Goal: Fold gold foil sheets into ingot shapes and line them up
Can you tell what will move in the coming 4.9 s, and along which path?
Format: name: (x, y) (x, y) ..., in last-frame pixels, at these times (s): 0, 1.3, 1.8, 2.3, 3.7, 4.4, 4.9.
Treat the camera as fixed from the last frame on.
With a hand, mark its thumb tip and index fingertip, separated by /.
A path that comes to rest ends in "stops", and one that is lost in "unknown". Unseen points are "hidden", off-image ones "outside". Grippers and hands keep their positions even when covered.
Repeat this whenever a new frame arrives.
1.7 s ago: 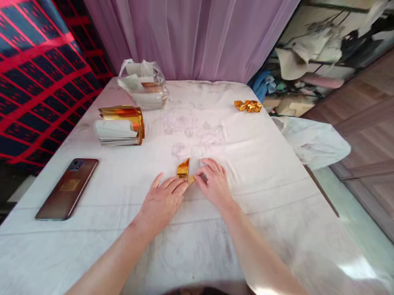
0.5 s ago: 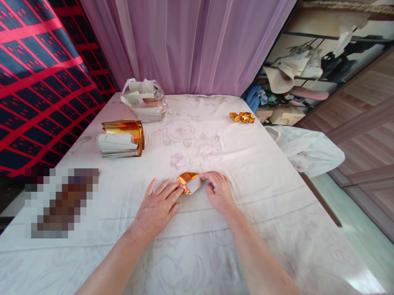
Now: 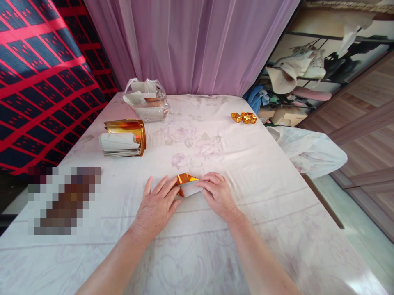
gold foil sheet: (189, 184) (181, 184) stops
left hand: (178, 197)/(181, 189) (179, 199)/(184, 200) (182, 206)/(190, 199) (177, 207)/(188, 201) (181, 204)/(186, 193) (182, 205)/(186, 193) (178, 207)/(188, 194)
right hand: (204, 187)/(194, 186) (196, 193)/(190, 193) (193, 194)/(189, 197) (193, 192)/(191, 193) (198, 193)/(191, 192) (196, 195)/(189, 192) (196, 196)/(188, 191)

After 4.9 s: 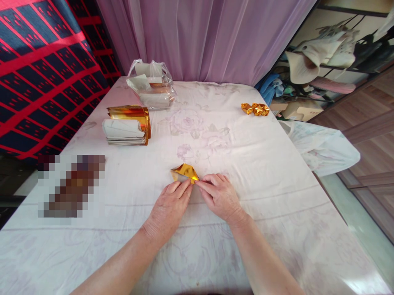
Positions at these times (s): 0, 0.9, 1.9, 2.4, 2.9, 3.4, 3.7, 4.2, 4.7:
left hand: (183, 198)/(193, 185) (181, 198)/(191, 186) (182, 201)/(191, 188) (183, 200)/(191, 188) (184, 199)/(191, 186) (183, 198)/(190, 186) (183, 199)/(190, 188) (182, 199)/(191, 187) (182, 200)/(186, 195)

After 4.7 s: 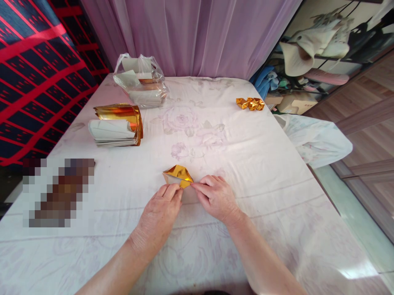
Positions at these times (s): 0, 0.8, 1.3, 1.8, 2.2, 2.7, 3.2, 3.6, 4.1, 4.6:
left hand: (177, 200)/(182, 195) (168, 205)/(178, 198) (165, 189)/(165, 193) (160, 184)/(168, 182) (166, 186)/(173, 180) (167, 186)/(173, 182) (171, 188)/(174, 186) (169, 185)/(175, 182) (169, 184)/(173, 181) (168, 179)/(169, 182)
right hand: (198, 188)/(191, 186) (193, 191)/(186, 189) (193, 191)/(186, 189) (194, 189)/(186, 185) (192, 190)/(185, 185) (190, 188)/(185, 184) (191, 186)/(188, 184) (195, 184)/(189, 182) (194, 184)/(189, 183) (194, 180)/(192, 182)

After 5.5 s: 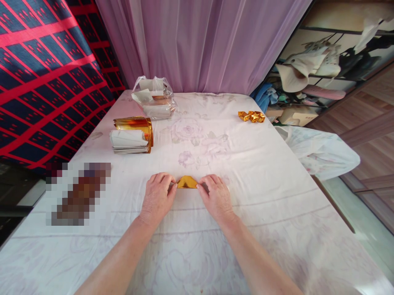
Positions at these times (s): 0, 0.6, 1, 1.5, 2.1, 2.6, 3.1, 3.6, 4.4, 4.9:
left hand: (173, 184)/(175, 184) (176, 184)/(179, 183) (174, 182)/(178, 183) (172, 183)/(176, 184) (170, 183)/(174, 185) (171, 187)/(183, 181) (180, 181)/(188, 177) (179, 180)/(188, 177) (180, 181)/(188, 177) (173, 180)/(184, 177)
right hand: (200, 184)/(199, 185) (188, 183)/(194, 184) (194, 182)/(193, 183) (183, 180)/(187, 183) (185, 173)/(187, 175) (197, 179)/(188, 176) (197, 184)/(190, 180) (206, 193)/(197, 186) (188, 183)/(190, 183) (197, 184)/(192, 185)

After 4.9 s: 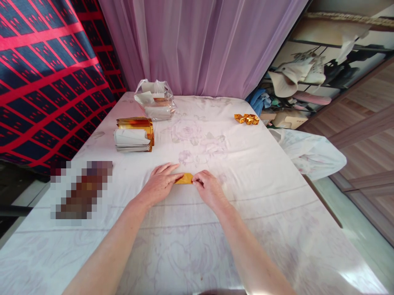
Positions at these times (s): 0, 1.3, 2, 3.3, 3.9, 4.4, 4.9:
left hand: (173, 178)/(183, 176) (173, 184)/(177, 179) (174, 187)/(178, 181) (170, 179)/(175, 180) (174, 190)/(174, 196) (173, 190)/(173, 195) (173, 197)/(174, 197)

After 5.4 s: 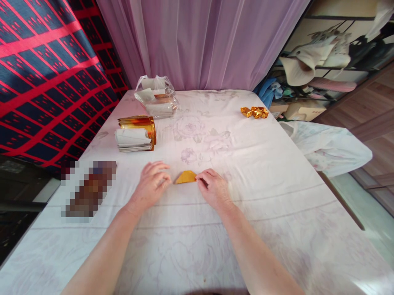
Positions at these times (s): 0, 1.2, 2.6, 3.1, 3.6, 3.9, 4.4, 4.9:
gold foil sheet: (186, 177) (187, 177) (188, 176) (203, 172) (208, 159) (206, 160) stops
left hand: (165, 177)/(166, 182) (179, 184)/(181, 179) (177, 175)/(177, 178) (192, 170)/(191, 173) (198, 159)/(198, 160) (195, 158)/(196, 160) stops
right hand: (201, 179)/(195, 180) (200, 179)/(195, 179) (200, 179)/(195, 176) (215, 173)/(209, 171) (220, 160)/(216, 162) (217, 160)/(213, 163) (218, 161)/(216, 166) (216, 161)/(214, 166)

